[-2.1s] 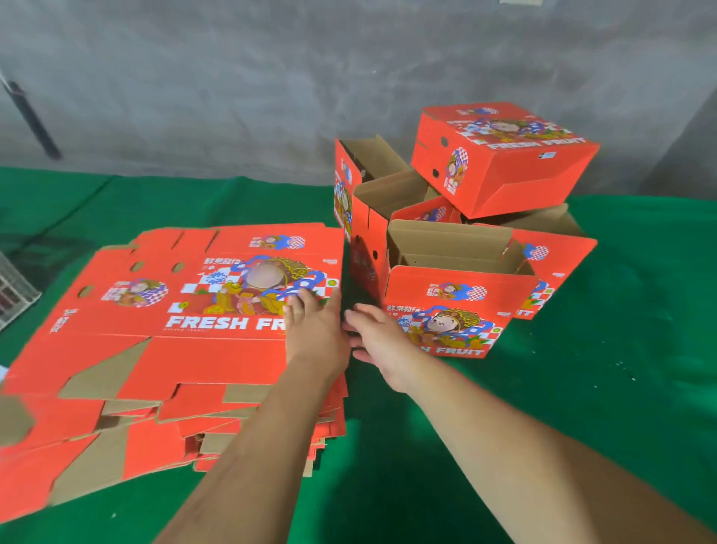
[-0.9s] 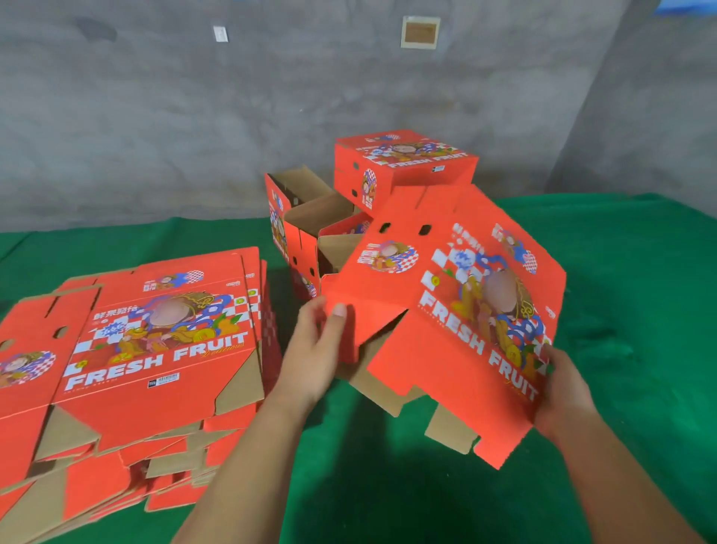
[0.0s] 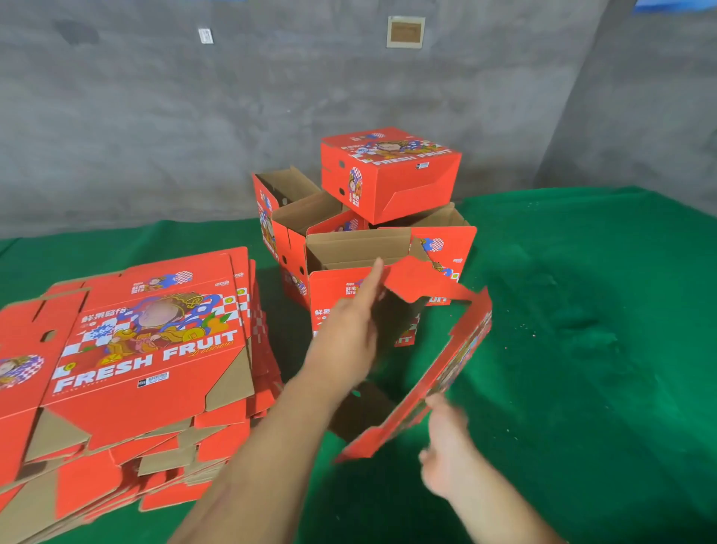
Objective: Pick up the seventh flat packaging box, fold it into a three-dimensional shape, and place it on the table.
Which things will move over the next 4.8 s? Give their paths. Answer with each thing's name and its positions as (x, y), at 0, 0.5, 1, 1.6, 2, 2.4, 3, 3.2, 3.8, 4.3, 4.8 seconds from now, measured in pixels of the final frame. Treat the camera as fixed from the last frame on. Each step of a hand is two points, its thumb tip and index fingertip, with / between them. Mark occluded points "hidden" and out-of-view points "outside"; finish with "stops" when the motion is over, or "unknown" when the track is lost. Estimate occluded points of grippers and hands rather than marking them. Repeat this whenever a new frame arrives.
red Fresh Fruit cardboard box: (409, 353) (401, 328) (368, 344) (380, 356) (377, 358) (370, 363) (381, 381) (382, 386) (437, 370) (476, 314) (457, 207)
left hand: (361, 318)/(375, 254) (394, 258)/(420, 230) (358, 290)/(380, 256) (319, 279)/(329, 310) (313, 334)/(305, 300) (313, 358)/(322, 337) (341, 347)/(331, 314) (339, 333)/(338, 323) (354, 294)/(351, 298) (412, 337)/(393, 280) (351, 282)/(345, 214)
right hand: (430, 388)/(447, 384) (421, 339)/(452, 275) (419, 345)/(432, 337) (455, 331)/(458, 358) (450, 351)/(457, 304) (412, 352)/(410, 299) (435, 351)/(451, 319) (441, 332)/(438, 334) (515, 324)/(517, 324) (559, 351)/(544, 352) (498, 300)/(509, 263)

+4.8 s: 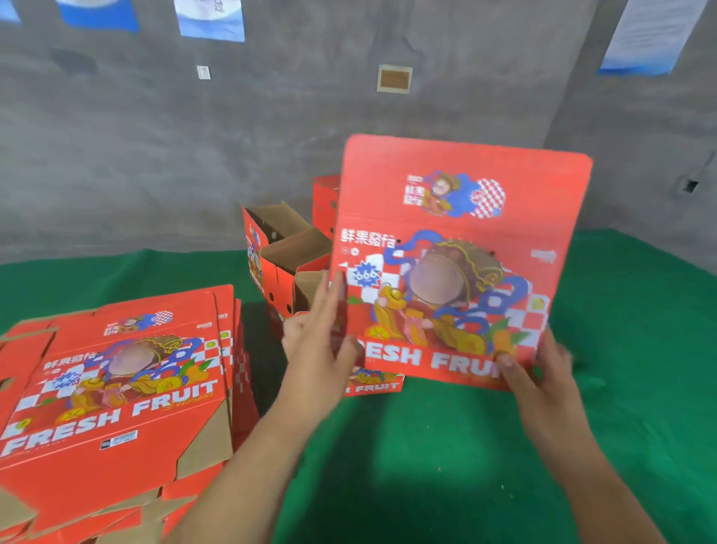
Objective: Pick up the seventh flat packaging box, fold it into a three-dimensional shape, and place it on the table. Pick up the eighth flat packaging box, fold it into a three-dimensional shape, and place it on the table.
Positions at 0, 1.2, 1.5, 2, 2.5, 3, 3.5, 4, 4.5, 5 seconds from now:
red Fresh Fruit cardboard box: (454, 264) (374, 262) (589, 270) stops
red Fresh Fruit cardboard box: (101, 393) (101, 393) (101, 393) (39, 420) (94, 385) (181, 302) (260, 305) (276, 370) (347, 383) (503, 343)
left hand: (343, 335)/(340, 267) (314, 315)/(285, 293) (297, 366)/(287, 345) (237, 401)/(214, 365) (256, 385)/(241, 347) (195, 369)/(115, 371) (160, 351)/(147, 365) (187, 405)/(247, 397) (264, 431)/(247, 407) (414, 352)/(429, 351)
right hand: (494, 356)/(505, 318) (399, 326)/(395, 327) (339, 373)/(331, 367) (241, 401)/(241, 388) (248, 353)/(235, 351) (357, 325)/(347, 319) (391, 302)/(380, 280) (354, 341)/(361, 309) (402, 329)/(419, 314) (514, 318)/(517, 337)

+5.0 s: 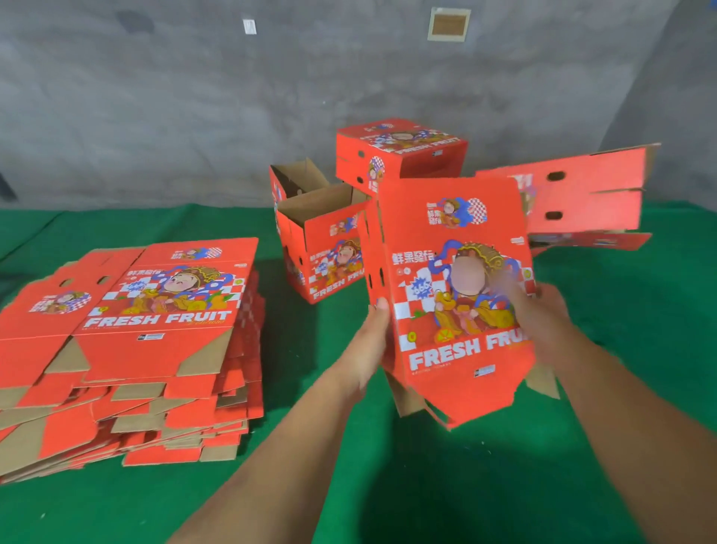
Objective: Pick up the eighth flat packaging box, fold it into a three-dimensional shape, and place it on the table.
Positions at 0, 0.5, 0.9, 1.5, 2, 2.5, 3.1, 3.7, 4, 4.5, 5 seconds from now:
red Fresh Fruit cardboard box: (450, 294) (396, 303) (385, 308) (363, 364) (364, 333) (369, 326) (358, 324) (367, 326) (371, 324) (367, 349) (374, 350)
left hand: (382, 301)/(404, 304) (343, 350)/(328, 314) (279, 319)/(316, 327) (274, 297)/(304, 327) (314, 358)/(309, 333) (329, 368)/(319, 333) (280, 349)/(297, 338) (277, 311)/(293, 325) (301, 308)/(305, 311) (307, 335)/(273, 308) (309, 338)/(271, 314)
right hand: (498, 279)/(500, 299) (482, 304)/(456, 321) (470, 305)/(442, 326) (402, 329)/(417, 330) (420, 360)/(434, 323) (424, 340)/(423, 322) (397, 316)/(399, 304) (417, 326)/(422, 331) (441, 322)/(434, 338) (402, 345)/(405, 314) (394, 330)/(414, 300)

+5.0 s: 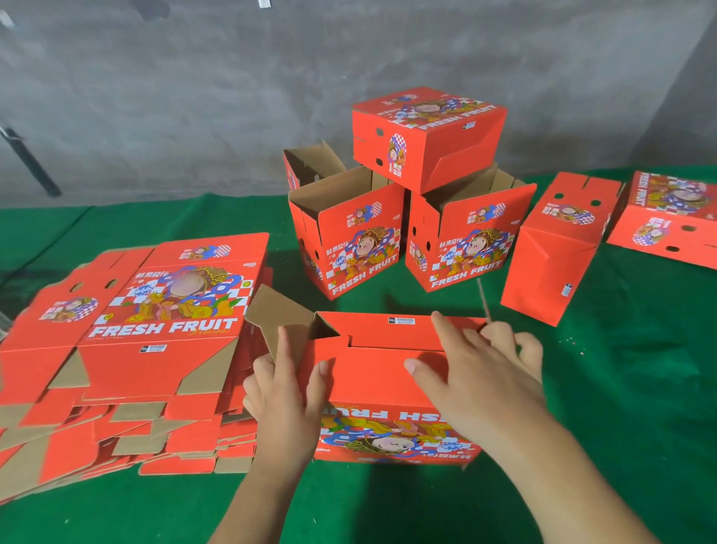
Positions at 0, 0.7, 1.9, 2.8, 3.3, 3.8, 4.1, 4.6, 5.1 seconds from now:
red Fresh Fruit cardboard box: (392, 384) (402, 387) (410, 396) (387, 392) (386, 386) (387, 388) (383, 395) (377, 383) (378, 383)
left hand: (317, 358)/(275, 327) (313, 372)/(298, 336) (330, 376)/(304, 342) (294, 351)/(303, 345) (298, 346)/(279, 327) (298, 356)/(277, 330) (313, 355)/(278, 327) (282, 371)/(286, 333) (335, 339)/(322, 324)
right hand: (417, 353)/(442, 310) (457, 341)/(455, 305) (476, 346)/(462, 313) (472, 315)/(472, 295) (455, 307)/(477, 288) (453, 338)/(463, 294) (429, 351)/(484, 293) (394, 361)/(413, 304) (405, 357)/(414, 315)

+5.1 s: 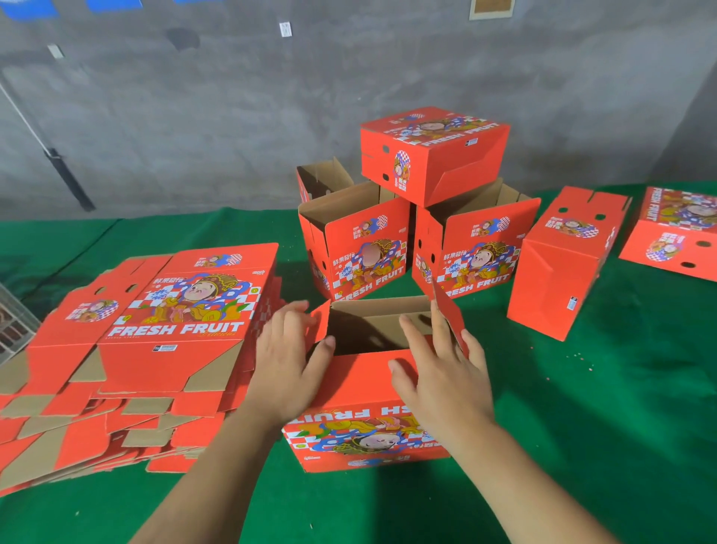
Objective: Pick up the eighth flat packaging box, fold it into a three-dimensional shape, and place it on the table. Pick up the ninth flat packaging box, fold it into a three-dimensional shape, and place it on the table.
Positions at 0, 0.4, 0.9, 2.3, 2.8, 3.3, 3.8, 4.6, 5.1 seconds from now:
red Fresh Fruit cardboard box: (370, 384) (372, 372) (390, 374) (415, 317) (437, 284) (461, 254) (447, 262) stops
red Fresh Fruit cardboard box: (157, 314) (157, 314) (157, 314) (157, 314) (157, 314) (157, 314) (157, 314) (337, 291) (426, 323)
left hand: (331, 341)/(320, 327) (353, 328)/(353, 286) (327, 310)/(334, 294) (345, 374)/(345, 337) (380, 341)/(363, 318) (426, 320)/(430, 314) (310, 292)/(311, 282) (301, 340)/(291, 323) (277, 329)/(288, 353)
right hand: (398, 361)/(409, 321) (399, 372)/(403, 334) (422, 362)/(418, 348) (488, 327)/(499, 315) (472, 347)/(502, 327) (476, 305)/(512, 289) (345, 326)/(363, 304) (391, 304)/(385, 295) (519, 309)/(514, 313)

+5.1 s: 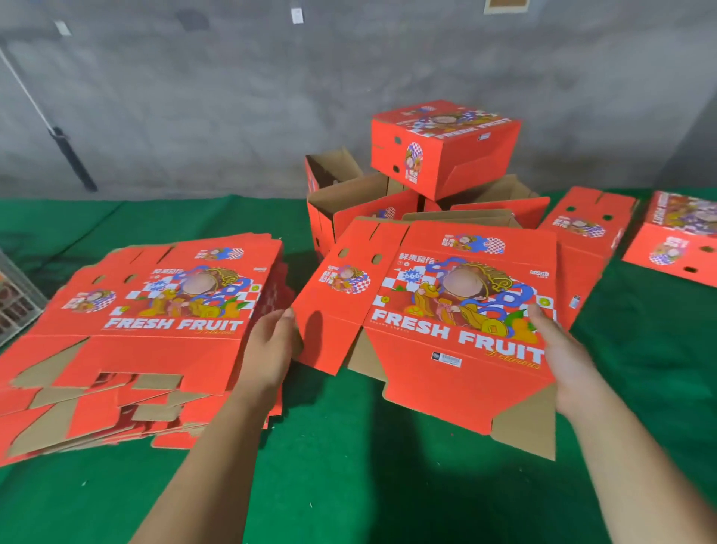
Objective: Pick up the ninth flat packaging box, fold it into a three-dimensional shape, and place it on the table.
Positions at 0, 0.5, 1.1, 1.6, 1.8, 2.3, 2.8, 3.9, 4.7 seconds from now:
red Fresh Fruit cardboard box: (431, 314) (448, 282) (436, 291) (436, 313) (429, 321) (410, 348) (392, 349) (373, 336) (398, 344)
left hand: (287, 313)/(298, 337) (326, 340)/(318, 318) (297, 303)/(300, 280) (320, 339)/(317, 313) (315, 331)/(316, 299) (319, 301)/(338, 290) (334, 347)/(352, 325) (302, 283)/(288, 284) (341, 332)/(312, 301)
right hand: (526, 303)/(519, 307) (511, 314)/(517, 300) (470, 377)/(463, 373) (469, 379)/(465, 375) (454, 386)/(447, 386) (435, 398)/(427, 405) (439, 391)/(409, 421) (436, 360)/(454, 299) (471, 330)/(468, 306)

